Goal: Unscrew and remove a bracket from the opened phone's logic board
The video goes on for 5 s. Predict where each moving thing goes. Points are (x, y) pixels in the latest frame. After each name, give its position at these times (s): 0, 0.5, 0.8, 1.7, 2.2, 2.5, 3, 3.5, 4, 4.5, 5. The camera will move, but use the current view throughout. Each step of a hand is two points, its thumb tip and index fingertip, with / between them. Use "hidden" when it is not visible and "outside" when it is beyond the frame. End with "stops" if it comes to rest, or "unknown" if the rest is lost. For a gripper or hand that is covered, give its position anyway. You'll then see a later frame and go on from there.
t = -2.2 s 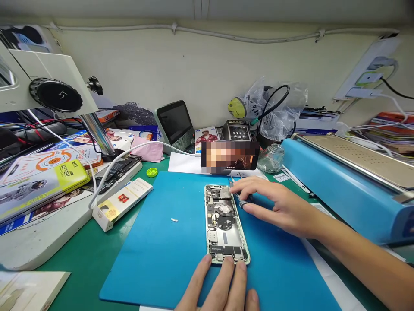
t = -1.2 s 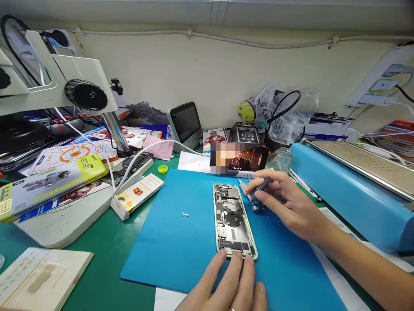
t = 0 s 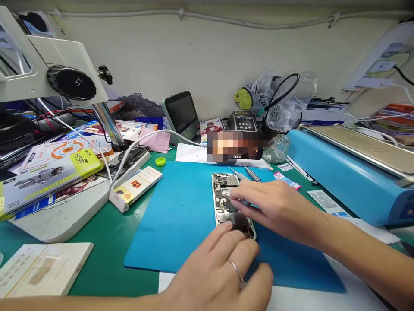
grey precision screwdriver: hidden (261, 211) (259, 213) (250, 224) (248, 219) (248, 219) (241, 221) (238, 226) stops
small silver metal bracket: hidden (242, 215) (241, 218) (236, 219) (233, 215) (231, 214) (225, 215) (223, 215) stops
left hand: (266, 278)/(263, 264) (232, 217)/(236, 216) (239, 222)/(237, 223) (232, 218)/(234, 229) (230, 214)/(230, 225) (228, 213)/(229, 223) (215, 206)/(206, 222) (215, 212)/(207, 226) stops
right hand: (230, 197)/(234, 205) (242, 213)/(246, 223) (241, 220)/(247, 232) (238, 218)/(238, 231) (235, 218)/(235, 226) (234, 216)/(235, 224) (231, 218)/(235, 229) (229, 218)/(238, 231) (227, 217)/(234, 229) stops

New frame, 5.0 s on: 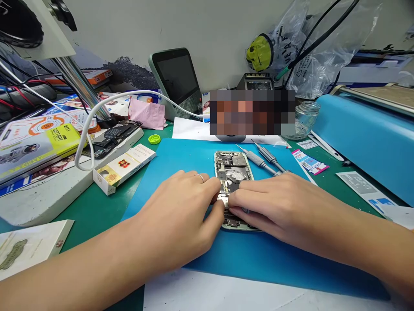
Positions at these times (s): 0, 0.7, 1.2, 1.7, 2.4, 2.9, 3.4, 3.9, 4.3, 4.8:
grey precision screwdriver: (246, 211) (249, 209) (248, 210) (248, 204) (248, 202) (247, 202) (247, 202) (247, 202) (247, 202) (248, 206)
right hand: (232, 201)/(239, 215) (234, 203)/(237, 214) (233, 201)/(238, 213) (230, 200)/(236, 210) (231, 202)/(233, 209) (232, 201)/(230, 208) (230, 201)/(228, 208) stops

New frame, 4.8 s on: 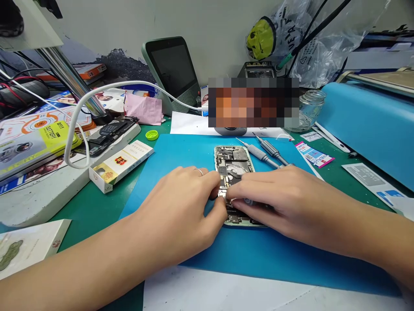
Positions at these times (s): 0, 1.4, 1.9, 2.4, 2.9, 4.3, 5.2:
grey precision screwdriver: (250, 202) (267, 198) (280, 186) (279, 194) (283, 196) (278, 191) (256, 209)
small silver metal bracket: (224, 194) (236, 191) (240, 177) (240, 179) hidden (238, 183) (228, 199)
left hand: (219, 195)/(211, 206) (231, 193)/(234, 208) (239, 177)/(242, 197) (246, 178)/(263, 192) (248, 177)/(268, 198) (238, 183)/(232, 201) (219, 196)/(213, 203)
right hand: (234, 199)/(228, 206) (244, 193)/(242, 201) (250, 181)/(238, 177) (253, 183)/(237, 177) (253, 181)/(238, 180) (248, 183)/(241, 189) (237, 202)/(231, 212)

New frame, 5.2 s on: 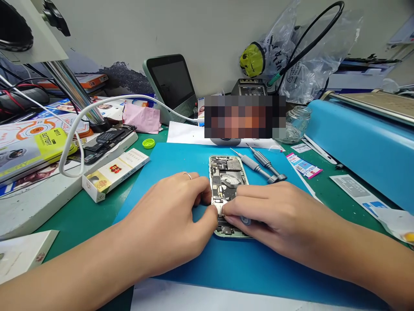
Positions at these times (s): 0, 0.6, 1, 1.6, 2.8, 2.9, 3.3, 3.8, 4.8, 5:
grey precision screwdriver: (247, 219) (244, 217) (246, 214) (244, 212) (244, 212) (244, 212) (252, 208) (251, 211) (246, 213) (246, 212)
right hand: (229, 212)/(223, 222) (224, 211)/(221, 219) (226, 210)/(223, 221) (224, 209)/(224, 217) (224, 210)/(224, 218) (224, 211)/(224, 219) (231, 201)/(229, 213) (230, 207)/(226, 217) (224, 211)/(223, 218) (224, 209)/(225, 217)

